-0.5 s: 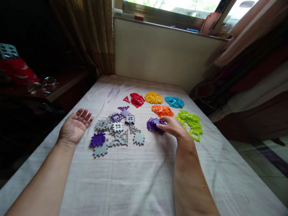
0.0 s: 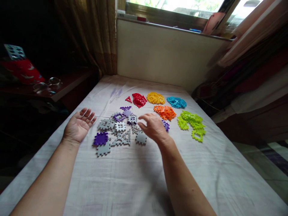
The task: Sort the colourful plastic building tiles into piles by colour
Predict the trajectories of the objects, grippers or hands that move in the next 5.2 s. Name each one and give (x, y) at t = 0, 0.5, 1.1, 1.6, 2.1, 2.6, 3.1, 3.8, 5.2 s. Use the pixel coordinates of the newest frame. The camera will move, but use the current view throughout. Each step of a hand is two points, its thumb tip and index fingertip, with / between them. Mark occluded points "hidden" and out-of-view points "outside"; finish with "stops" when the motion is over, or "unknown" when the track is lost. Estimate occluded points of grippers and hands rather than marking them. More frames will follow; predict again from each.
purple square tile: (101, 139) (99, 139) (152, 124) (156, 126) hidden hidden hidden hidden hidden
purple triangle tile: hidden hidden hidden hidden hidden (132, 118) (142, 114) hidden hidden
right hand: (139, 124)/(138, 121) (101, 145)/(103, 138) (152, 128)/(154, 123) (159, 135)/(158, 130) (124, 132)/(127, 123) (129, 124)/(130, 120) (144, 118)/(144, 117) (133, 125)/(132, 122) (128, 119)/(130, 116)

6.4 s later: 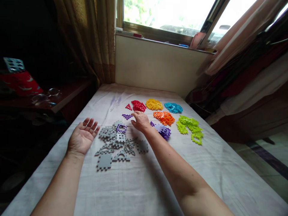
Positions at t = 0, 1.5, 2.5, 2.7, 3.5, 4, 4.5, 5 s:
pile of purple tiles: (162, 131) (162, 131) (149, 129) (139, 124) (116, 113) (115, 111) (115, 105) (116, 106)
pile of grey tiles: (116, 143) (116, 143) (123, 153) stops
left hand: (83, 122)/(88, 120) (84, 122)/(88, 120) (126, 141)/(126, 136) (125, 140)/(125, 136) (124, 140)/(124, 137) stops
right hand: (133, 121)/(131, 116) (124, 131)/(124, 127) (150, 125)/(155, 120) (140, 120)/(146, 115) (117, 108)/(121, 103) (115, 123)/(115, 109) (114, 110)/(114, 102) (114, 115)/(116, 104)

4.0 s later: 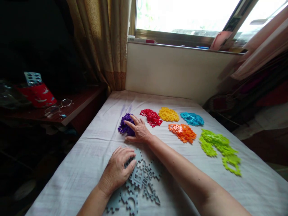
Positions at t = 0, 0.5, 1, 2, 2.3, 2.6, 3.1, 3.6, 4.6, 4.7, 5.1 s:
pile of purple tiles: (127, 125) (126, 115) (127, 116) (130, 118) stops
grey square tile: hidden hidden hidden hidden (157, 172) (160, 171) (165, 168) (181, 164) (181, 161) hidden hidden
grey triangle tile: hidden hidden hidden hidden hidden hidden hidden (152, 177) (164, 164) (178, 157) (180, 158)
pile of grey tiles: (136, 181) (136, 181) (136, 181) (136, 177) (141, 176) (142, 180) (136, 182) (136, 179) stops
left hand: (134, 161)/(136, 157) (134, 161)/(136, 157) (134, 161)/(136, 157) (129, 175)/(120, 153) (142, 183)/(134, 160) (139, 180)/(137, 164) (146, 193)/(148, 181) (143, 190)/(146, 178) (138, 184)/(142, 172) (133, 180)/(135, 170) (108, 163)/(105, 153)
right hand: (125, 137)/(125, 120) (124, 121)/(125, 111) (125, 125)/(127, 113) (152, 189)/(153, 164) (155, 178)/(156, 164) (164, 178)/(158, 163) (168, 173)/(167, 162) (176, 167)/(175, 160) (168, 173)/(169, 172) (176, 166)/(177, 166) (180, 163)/(181, 161)

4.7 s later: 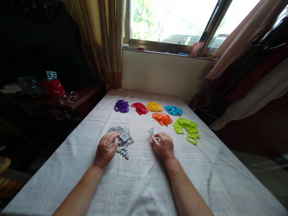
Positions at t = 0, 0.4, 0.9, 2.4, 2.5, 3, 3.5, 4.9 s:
grey window tile: (125, 137) (125, 137) (124, 137) (155, 133) hidden hidden hidden hidden
left hand: (118, 140)/(121, 136) (103, 131)/(102, 128) (108, 132)/(107, 127) (113, 134)/(113, 129) (113, 136)/(113, 131) (116, 145)/(115, 139) (126, 146)/(124, 139) (115, 149)/(114, 141)
right hand: (151, 138)/(152, 138) (154, 136)/(156, 135) (124, 142)/(126, 136) (123, 145)/(125, 138) (133, 139)/(135, 134) (160, 135)/(163, 133) (130, 146)/(129, 142) (128, 154)/(131, 153)

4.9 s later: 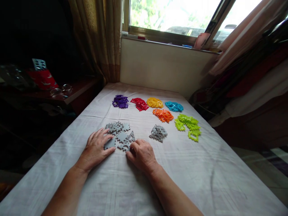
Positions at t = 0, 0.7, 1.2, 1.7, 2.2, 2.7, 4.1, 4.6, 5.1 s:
grey arch tile: (127, 147) (161, 134) hidden hidden hidden hidden hidden hidden hidden
grey square tile: (110, 143) (111, 143) (123, 145) (134, 142) (150, 136) stops
grey square tile: (122, 137) (122, 137) (122, 137) (122, 137) (122, 137) (122, 137) (144, 129) (154, 129) (154, 129)
pile of grey tiles: (119, 132) (119, 132) (119, 132) (119, 132) (119, 132) (119, 132) (119, 132) (120, 126) (127, 124)
left hand: (114, 147)/(114, 138) (114, 147)/(112, 139) (126, 151)/(124, 140) (131, 153)/(130, 136) (125, 146)/(127, 140) (123, 144)/(124, 138) (119, 140)/(120, 132) (109, 130)/(108, 124) (121, 126)/(118, 119)
right hand: (129, 152)/(132, 151) (166, 135)/(168, 140) (158, 133)/(160, 142) (141, 139)/(139, 140) (153, 133)/(152, 134) (131, 142)/(131, 142) (142, 136)/(144, 133) (161, 130)/(162, 129) (169, 128)/(167, 127)

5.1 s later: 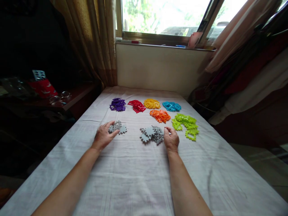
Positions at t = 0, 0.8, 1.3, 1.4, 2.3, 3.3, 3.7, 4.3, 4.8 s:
pile of grey tiles: (117, 128) (118, 129) (125, 128) (134, 130) (135, 130) (147, 133) (142, 131) (131, 121) (134, 121)
left hand: (117, 129)/(115, 122) (121, 129)/(118, 123) (128, 130)/(125, 123) (136, 133)/(134, 126) (135, 132)/(131, 126) (141, 134)/(139, 126) (132, 138)/(129, 126) (122, 129)/(122, 122) (106, 125)/(104, 121)
right hand: (165, 129)/(164, 128) (164, 128)/(162, 128) (163, 129)/(161, 129) (163, 128)/(161, 128) (163, 129)/(161, 129) (161, 129)/(160, 127) (144, 129)/(150, 124) (133, 118)/(137, 113) (199, 118)/(198, 117)

